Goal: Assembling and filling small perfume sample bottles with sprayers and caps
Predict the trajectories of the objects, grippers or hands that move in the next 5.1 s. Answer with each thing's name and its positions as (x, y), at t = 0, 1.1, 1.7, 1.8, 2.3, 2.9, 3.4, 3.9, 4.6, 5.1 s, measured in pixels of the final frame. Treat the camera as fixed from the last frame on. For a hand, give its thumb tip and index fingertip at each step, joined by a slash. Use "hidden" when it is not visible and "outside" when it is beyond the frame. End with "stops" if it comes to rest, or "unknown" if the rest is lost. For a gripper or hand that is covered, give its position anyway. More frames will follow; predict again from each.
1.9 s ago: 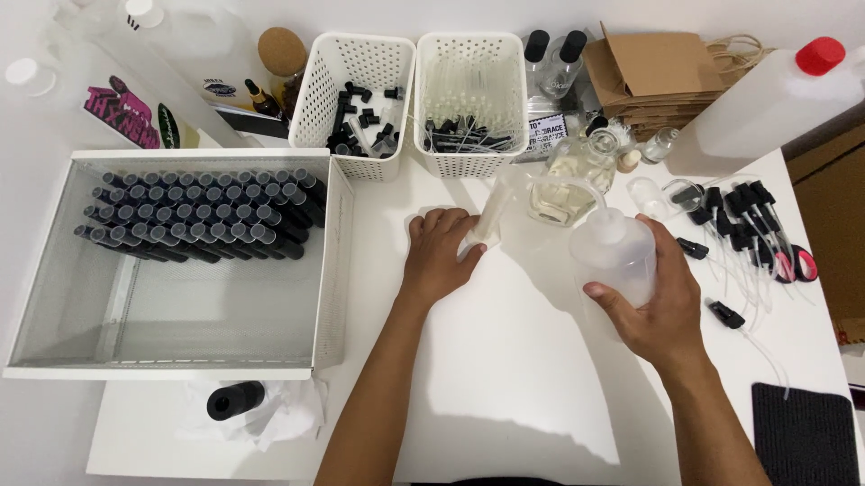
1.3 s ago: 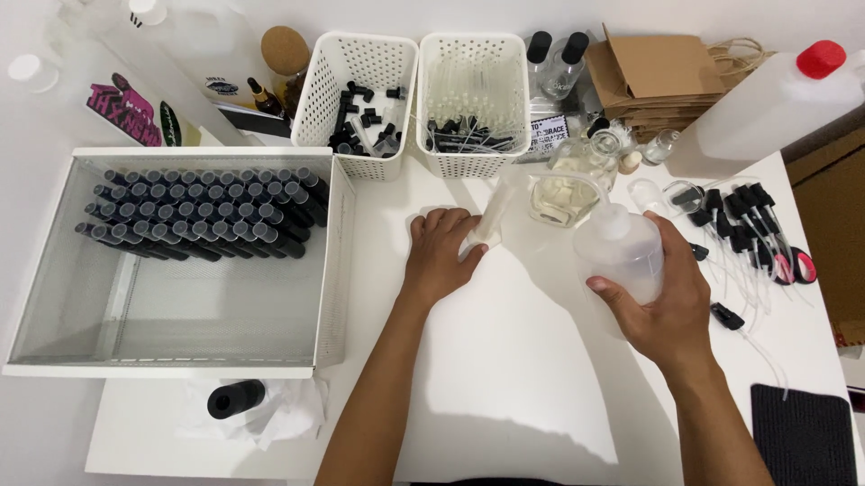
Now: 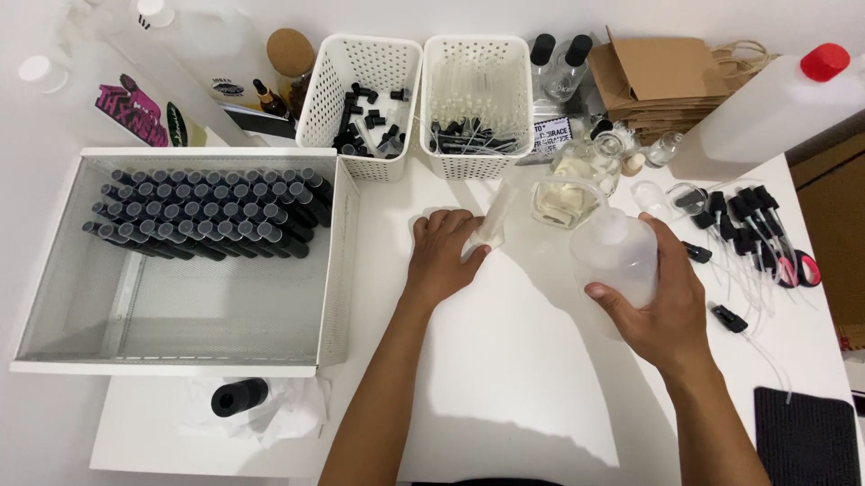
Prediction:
translucent plastic squeeze wash bottle: (616, 257) (664, 255) stops
clear plastic graduated cylinder: (497, 212) (497, 212) (497, 212) (497, 212) (497, 212) (497, 212) (497, 212) (557, 203) (564, 181) (562, 184)
small clear glass sample vial: hidden hidden hidden hidden hidden (470, 70) (438, 79) (484, 198) (488, 185) (492, 190)
left hand: (484, 248)/(482, 224) (489, 253)/(478, 228) (436, 159)/(451, 148) (442, 130)/(457, 116) (437, 99)/(470, 95) (453, 67)/(472, 58) (431, 80)/(439, 43) (485, 201)/(491, 175) (489, 194)/(497, 166) (489, 196)/(504, 170)
right hand: (593, 290)/(650, 221) (675, 278)/(776, 263) (585, 329)/(589, 313) (577, 328)/(580, 310) (579, 321)/(579, 307) (579, 318)/(575, 308) (513, 218)/(538, 169) (560, 211)/(545, 179) (564, 188)/(546, 155) (555, 193)/(533, 156)

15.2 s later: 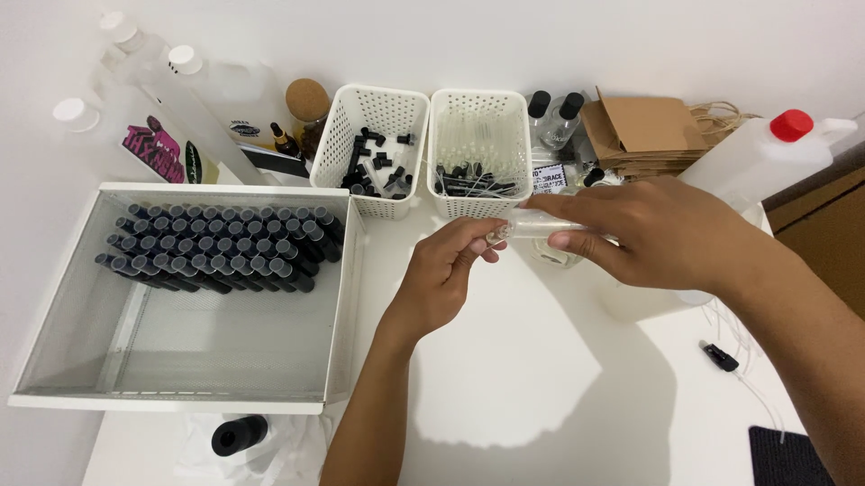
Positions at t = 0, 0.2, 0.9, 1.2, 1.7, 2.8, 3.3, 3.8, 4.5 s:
clear plastic graduated cylinder: (557, 224) (558, 224) (574, 241) (567, 253) (525, 249) stops
small clear glass sample vial: (493, 239) (494, 239) (443, 211) (437, 203) (413, 197) (418, 201) (440, 205) (454, 211) (451, 206)
black sprayer with dip tube: hidden hidden hidden hidden hidden hidden (498, 78) (496, 124) (509, 106)
left hand: (480, 241)/(502, 226) (479, 241)/(501, 226) (442, 218)/(449, 198) (440, 211)/(435, 193) (421, 205)/(414, 187) (422, 209)/(416, 192) (441, 214)/(439, 195) (455, 219)/(454, 199) (452, 218)/(452, 197)
right hand: (563, 242)/(530, 203) (562, 240)/(530, 203) (569, 247)/(580, 210) (565, 260)/(582, 235) (577, 256)/(619, 202) (474, 173)/(464, 174) (485, 110)/(496, 87) (485, 149)/(492, 125) (491, 134)/(504, 106)

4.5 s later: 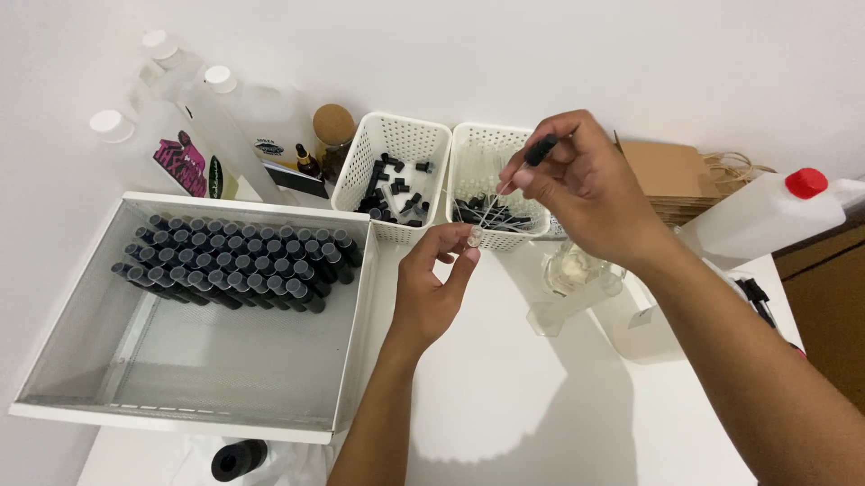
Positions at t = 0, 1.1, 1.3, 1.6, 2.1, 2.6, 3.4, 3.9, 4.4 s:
small clear glass sample vial: (472, 240) (469, 255) (474, 255) (489, 256) (500, 265) (499, 276) (480, 286) (486, 298) (495, 290)
black sprayer with dip tube: (539, 151) (495, 232) (497, 236) (514, 234) (524, 246) (524, 261) (504, 262) (502, 261) (488, 267)
left hand: (471, 252)/(473, 231) (482, 251)/(483, 237) (484, 253)/(486, 241) (498, 262)/(501, 250) (517, 268)/(514, 263) (512, 274)/(514, 259) (368, 198)/(370, 205) (374, 175)/(375, 185) (490, 267)/(489, 252)
right hand: (520, 176)/(535, 151) (492, 224)/(499, 212) (502, 237)/(503, 230) (504, 247)/(497, 238) (516, 252)/(519, 247) (515, 259)/(522, 257) (507, 262)/(504, 259) (508, 259)/(498, 260) (522, 251)/(469, 271)

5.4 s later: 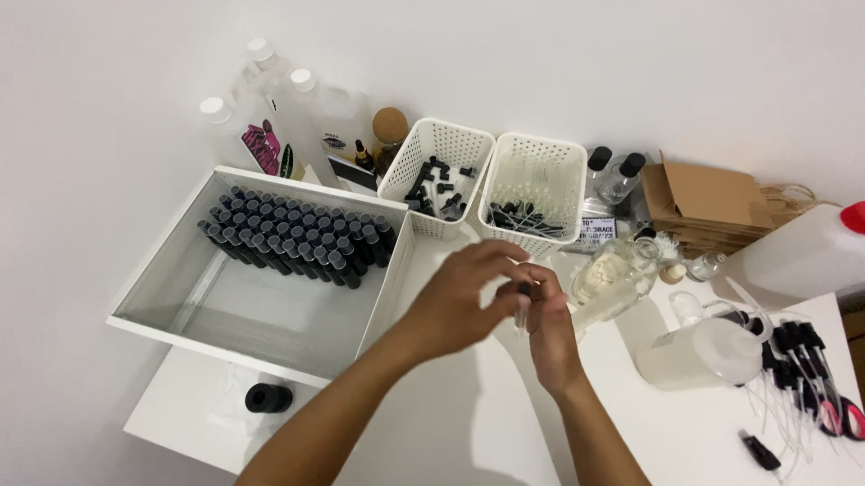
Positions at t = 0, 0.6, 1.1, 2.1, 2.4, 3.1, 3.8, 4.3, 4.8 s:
small clear glass sample vial: (522, 313) (427, 244) (431, 245) (418, 238) stops
black sprayer with dip tube: (524, 289) (436, 232) (435, 233) (415, 225) stops
small sprayer cap: (524, 285) (439, 228) (437, 230) (413, 220) stops
left hand: (523, 295)/(525, 278) (440, 244)/(444, 225) (436, 239)/(441, 235) (364, 248)/(367, 229) (370, 258)/(372, 238) (374, 265)/(376, 247) (487, 197)/(498, 185) (512, 183)/(535, 164) (562, 345)/(574, 315)
right hand: (560, 294)/(513, 277) (517, 362)/(507, 353) (499, 348)/(497, 340) (421, 256)/(420, 238) (419, 257)/(421, 238) (422, 257)/(423, 239) (519, 375)/(533, 398) (609, 422)/(608, 411) (646, 309)/(680, 269)

